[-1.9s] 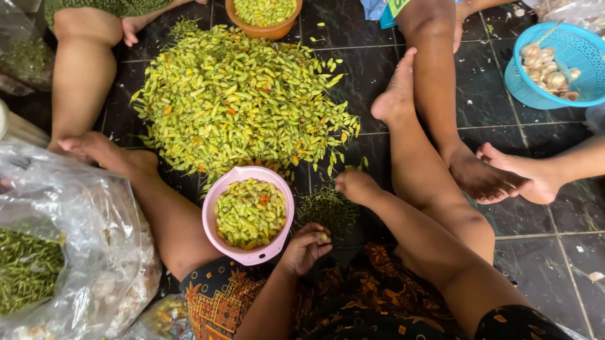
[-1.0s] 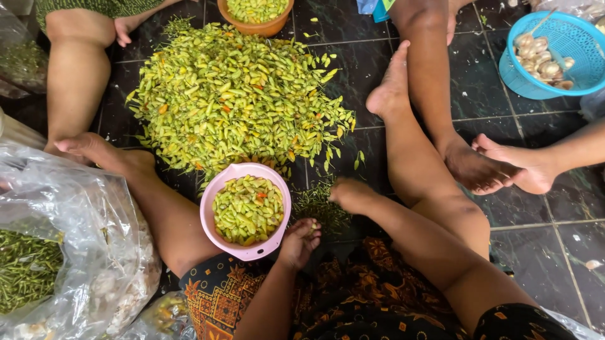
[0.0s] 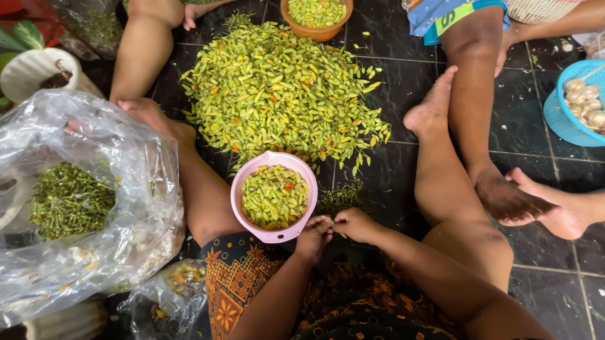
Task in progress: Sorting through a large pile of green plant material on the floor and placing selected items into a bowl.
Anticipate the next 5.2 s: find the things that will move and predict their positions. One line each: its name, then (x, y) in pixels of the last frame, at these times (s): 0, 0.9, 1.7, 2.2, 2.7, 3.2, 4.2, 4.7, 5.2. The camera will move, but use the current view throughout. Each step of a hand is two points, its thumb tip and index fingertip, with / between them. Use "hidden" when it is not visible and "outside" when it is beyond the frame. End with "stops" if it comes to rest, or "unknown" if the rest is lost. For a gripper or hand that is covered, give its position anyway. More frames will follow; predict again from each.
small green chili pepper: hidden hidden hidden (333, 214) (338, 228) (335, 227) (325, 226) hidden hidden
left hand: (330, 218)/(327, 218) (348, 233)/(344, 229) (346, 224)/(346, 212) (338, 217)/(339, 220) (339, 217)/(337, 219) (334, 217)/(332, 219) (325, 209)/(328, 218) (343, 219)/(338, 215) (337, 223)/(335, 220)
right hand: (331, 226)/(334, 228) (339, 219)/(340, 222) (347, 173)/(353, 176) (336, 226)/(340, 224) (339, 224)/(340, 226) (341, 219)/(345, 216) (351, 154)/(361, 151) (330, 213)/(336, 208) (336, 215)/(339, 211)

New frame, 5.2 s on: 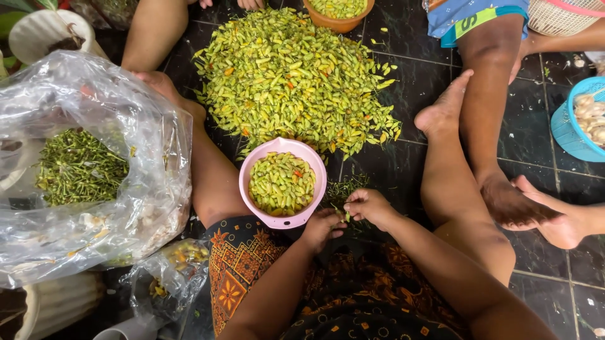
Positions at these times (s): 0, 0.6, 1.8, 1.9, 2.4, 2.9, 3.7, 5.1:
small green chili pepper: (346, 216) (339, 206) (352, 208) hidden hidden hidden hidden hidden
handful of green chili peppers: hidden hidden (350, 216) (348, 216) (341, 216) (337, 219) (333, 213) (336, 223)
left hand: (345, 216)/(341, 212) (344, 212)/(340, 210) (352, 211)/(355, 209) (350, 211)/(354, 209) (345, 206)/(349, 205) (338, 204)/(338, 205) (334, 203)/(337, 201) (349, 217)/(348, 214)
right hand: (345, 207)/(347, 204) (345, 209)/(347, 205) (363, 173)/(359, 171) (371, 154)/(371, 145) (377, 160)/(375, 162) (340, 210)/(339, 204) (345, 210)/(345, 210) (351, 207)/(351, 208)

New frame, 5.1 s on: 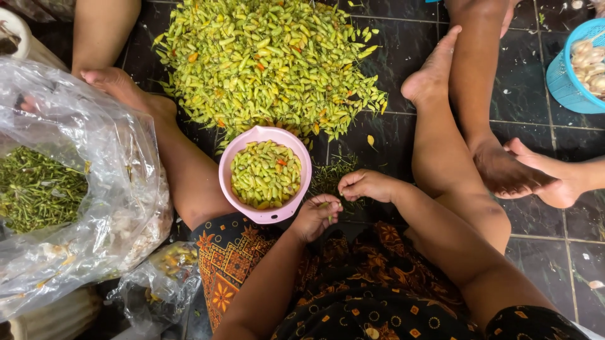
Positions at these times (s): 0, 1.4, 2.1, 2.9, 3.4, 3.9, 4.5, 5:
left hand: (340, 204)/(338, 201) (321, 194)/(325, 194) (289, 172)/(274, 156) (340, 206)/(337, 194) (338, 196)/(335, 191) (345, 205)/(341, 201) (335, 198)/(337, 200) (330, 196)/(331, 195)
right hand: (341, 193)/(340, 194) (343, 192)/(350, 191) (318, 130)/(314, 119) (338, 150)/(341, 144) (338, 203)/(345, 206) (351, 200)/(356, 204) (346, 204)/(342, 208) (337, 173)/(342, 163)

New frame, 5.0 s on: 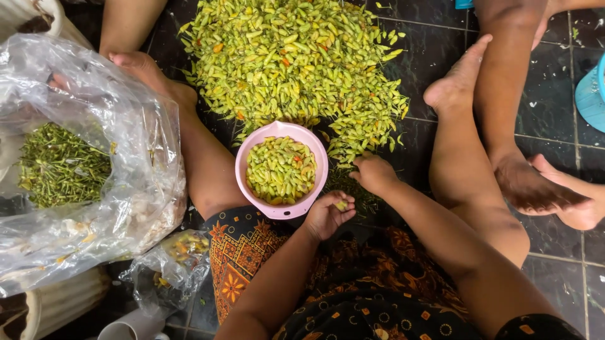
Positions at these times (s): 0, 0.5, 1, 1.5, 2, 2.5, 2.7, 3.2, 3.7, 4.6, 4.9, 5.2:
small green chili pepper: hidden (343, 195) (335, 205) hidden hidden hidden hidden hidden hidden hidden hidden hidden
left hand: (343, 196)/(344, 195) (340, 188)/(339, 194) (338, 191)/(340, 198) (347, 191)/(348, 195) (341, 190)/(345, 195) (333, 186)/(342, 203) (334, 183)/(344, 201) (327, 181)/(339, 201) (332, 188)/(345, 206) (333, 186)/(341, 196) (344, 192)/(347, 202) (343, 189)/(347, 197)
right hand: (351, 174)/(357, 164) (348, 195)/(350, 197) (354, 160)/(357, 156) (346, 202)/(352, 206) (365, 169)/(363, 167) (336, 202)/(338, 200) (340, 195)/(342, 197) (346, 153)/(347, 146) (340, 206)/(343, 206) (346, 188)/(346, 184) (348, 193)/(347, 192) (358, 170)/(355, 166)

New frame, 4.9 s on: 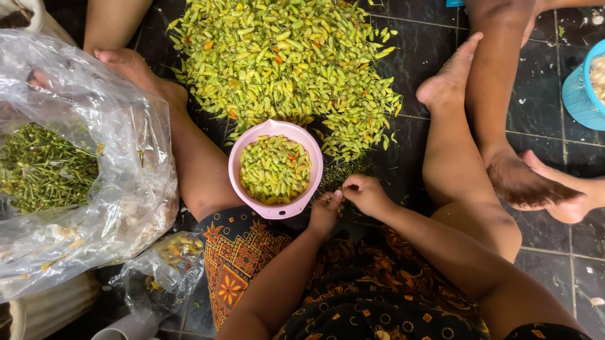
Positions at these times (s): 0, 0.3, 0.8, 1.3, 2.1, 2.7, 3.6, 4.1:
small green chili pepper: hidden hidden (344, 181) (336, 199) hidden hidden hidden hidden
left hand: (338, 190)/(342, 200) (338, 187)/(342, 195) (334, 181)/(339, 189) (332, 181)/(337, 197) (351, 201)/(343, 196) (347, 206)/(343, 199) (328, 186)/(339, 201) (325, 182)/(337, 190)
right hand: (343, 191)/(342, 190) (352, 168)/(349, 164) (344, 174)/(347, 174) (342, 172)/(336, 168) (344, 197)/(344, 195) (342, 170)/(343, 167) (336, 171)/(332, 167) (336, 184)/(335, 181)

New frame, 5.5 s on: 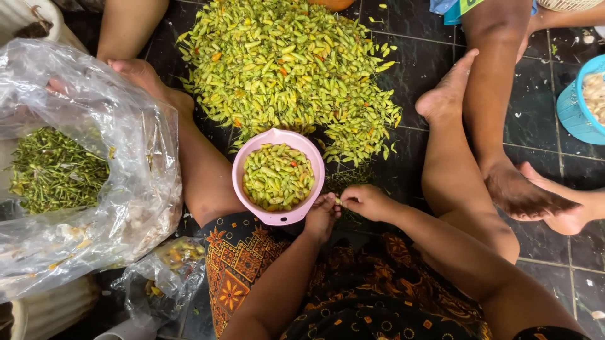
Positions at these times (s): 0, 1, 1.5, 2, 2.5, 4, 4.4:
left hand: (333, 194)/(336, 195) (337, 195)/(337, 198) (337, 196)/(337, 195) (346, 202)/(348, 199) (345, 198)/(346, 199) (337, 195)/(341, 199) (335, 188)/(335, 193)
right hand: (344, 203)/(341, 204) (338, 202)/(348, 204) (328, 154)/(327, 150) (331, 114)/(337, 115) (332, 120)/(338, 124) (335, 156)/(329, 150) (335, 183)/(333, 180)

